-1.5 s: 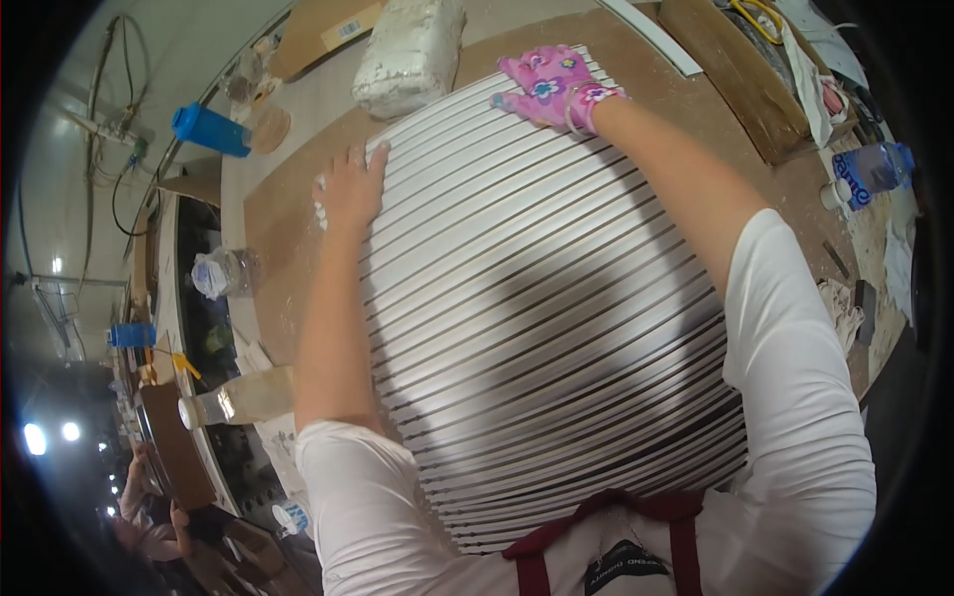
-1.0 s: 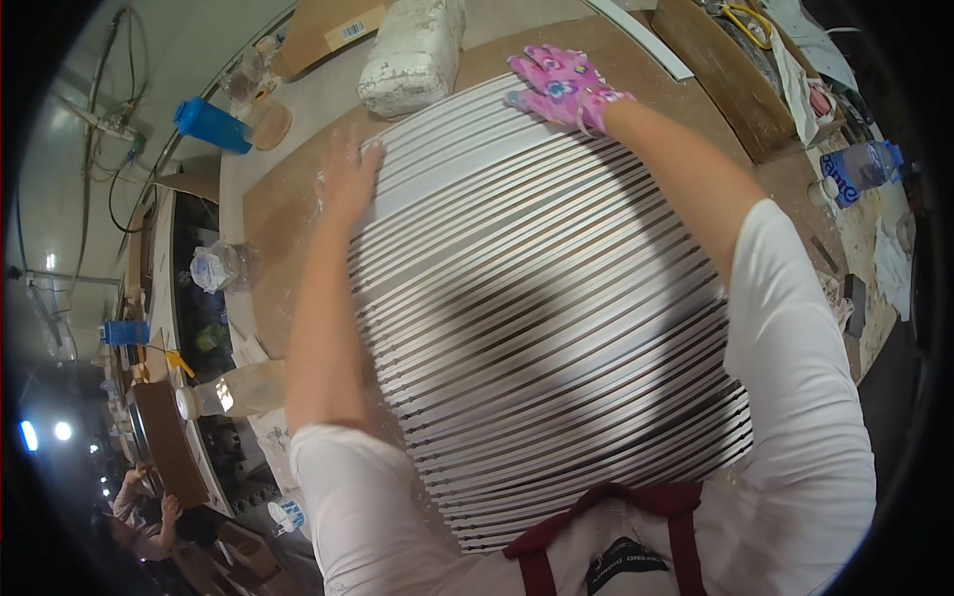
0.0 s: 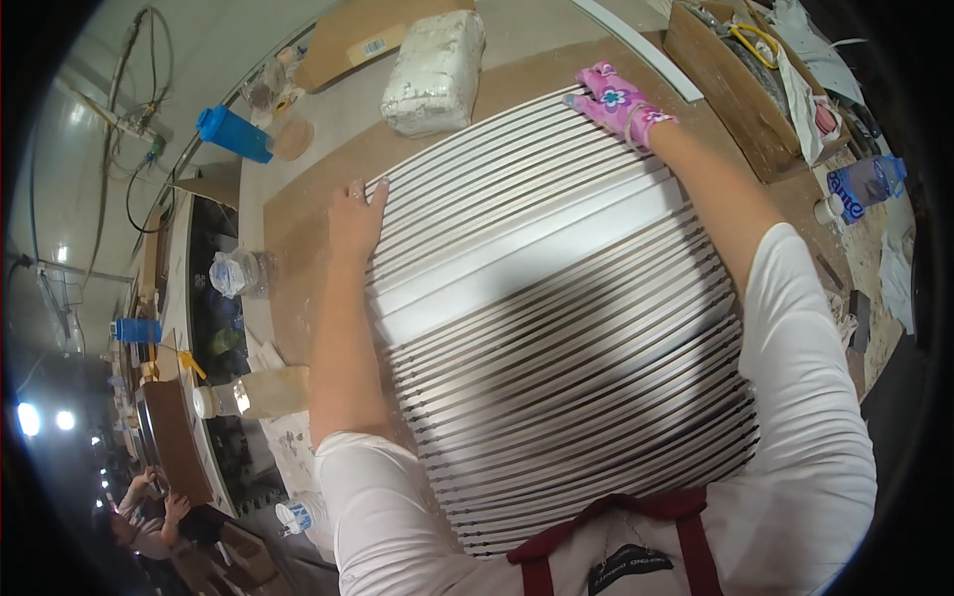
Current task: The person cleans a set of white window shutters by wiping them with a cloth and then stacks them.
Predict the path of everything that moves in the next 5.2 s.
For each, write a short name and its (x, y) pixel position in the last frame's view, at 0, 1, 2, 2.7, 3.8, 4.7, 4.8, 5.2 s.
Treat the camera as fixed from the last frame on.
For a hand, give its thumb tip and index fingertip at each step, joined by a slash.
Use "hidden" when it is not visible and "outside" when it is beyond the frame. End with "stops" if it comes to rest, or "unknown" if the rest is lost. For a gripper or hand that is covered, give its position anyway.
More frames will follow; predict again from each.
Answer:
set of white shutter slats: (549, 301) (545, 304) (549, 300) (559, 304) (560, 338) (568, 364) (568, 360) (580, 381)
left hand: (381, 185)/(361, 184) (379, 259)/(357, 242) (399, 184)/(366, 165) (386, 229)/(354, 199) (388, 344)/(353, 318) (433, 413)/(401, 400) (428, 400)/(396, 390) (435, 474)/(419, 454)
right hand: (570, 98)/(579, 76) (635, 139)/(634, 116) (577, 153)/(571, 107) (582, 142)/(581, 97) (691, 195)/(700, 153) (711, 280)/(722, 261) (706, 265)/(716, 251) (746, 343)/(744, 313)

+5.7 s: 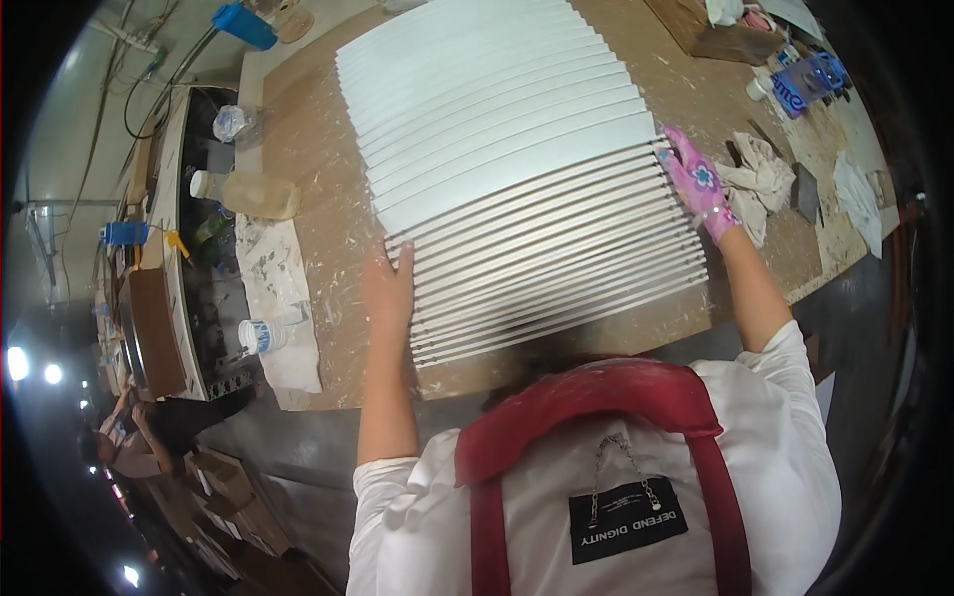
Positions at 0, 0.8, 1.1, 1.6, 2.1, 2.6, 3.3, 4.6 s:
set of white shutter slats: (514, 171) (513, 187) (522, 176) (520, 179) (523, 182) (525, 183) (527, 183) (521, 202)
left hand: (408, 249)/(385, 241) (405, 305)/(389, 295) (422, 291)/(391, 285) (421, 285)/(394, 279) (467, 374)/(410, 332) (455, 366)/(408, 323) unknown
right hand: (662, 155)/(668, 133) (688, 206)/(692, 190) (679, 201)/(687, 182) (679, 187)/(684, 179) (689, 285)/(707, 236) (679, 267)/(698, 223) (674, 228)/(687, 197) (688, 254)/(700, 229)

